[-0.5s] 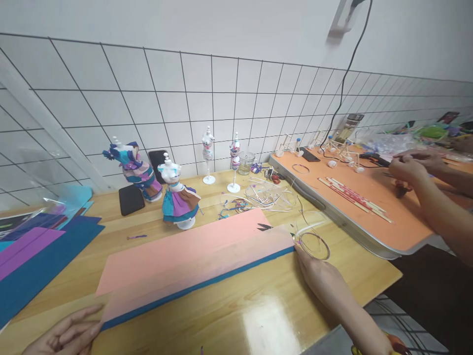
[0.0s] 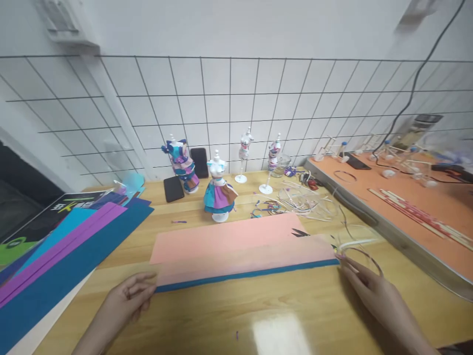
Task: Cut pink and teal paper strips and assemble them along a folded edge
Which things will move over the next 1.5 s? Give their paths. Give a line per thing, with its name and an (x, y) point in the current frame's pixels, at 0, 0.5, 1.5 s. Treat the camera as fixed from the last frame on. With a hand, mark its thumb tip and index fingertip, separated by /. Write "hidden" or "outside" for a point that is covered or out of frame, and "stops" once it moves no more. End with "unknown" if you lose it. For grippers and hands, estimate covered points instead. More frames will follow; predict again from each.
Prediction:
translucent pink paper strip with teal edge: (246, 263) (245, 268) (240, 272)
left hand: (158, 283)/(156, 276) (151, 282)/(155, 279) (143, 279)/(152, 292)
right hand: (344, 269)/(340, 258) (235, 289)/(225, 276) (168, 287)/(171, 294)

